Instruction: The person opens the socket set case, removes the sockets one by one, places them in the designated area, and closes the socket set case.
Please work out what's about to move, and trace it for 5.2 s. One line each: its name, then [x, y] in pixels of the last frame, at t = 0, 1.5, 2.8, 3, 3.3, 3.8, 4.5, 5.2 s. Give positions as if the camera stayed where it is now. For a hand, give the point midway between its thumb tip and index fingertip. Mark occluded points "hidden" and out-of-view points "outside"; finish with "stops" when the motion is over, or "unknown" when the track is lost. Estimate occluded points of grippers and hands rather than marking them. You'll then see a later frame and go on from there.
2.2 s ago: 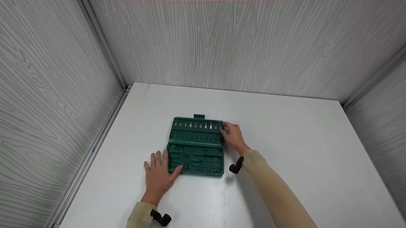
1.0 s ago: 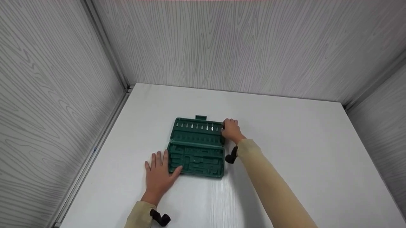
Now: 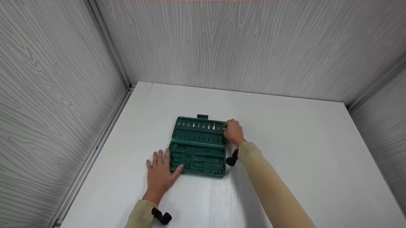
small metal bit socket: [225, 129] [247, 132] [253, 135] stops
right hand: [222, 124] [245, 129] [251, 132] [252, 132] [251, 126] [231, 122] [216, 123] [216, 123]

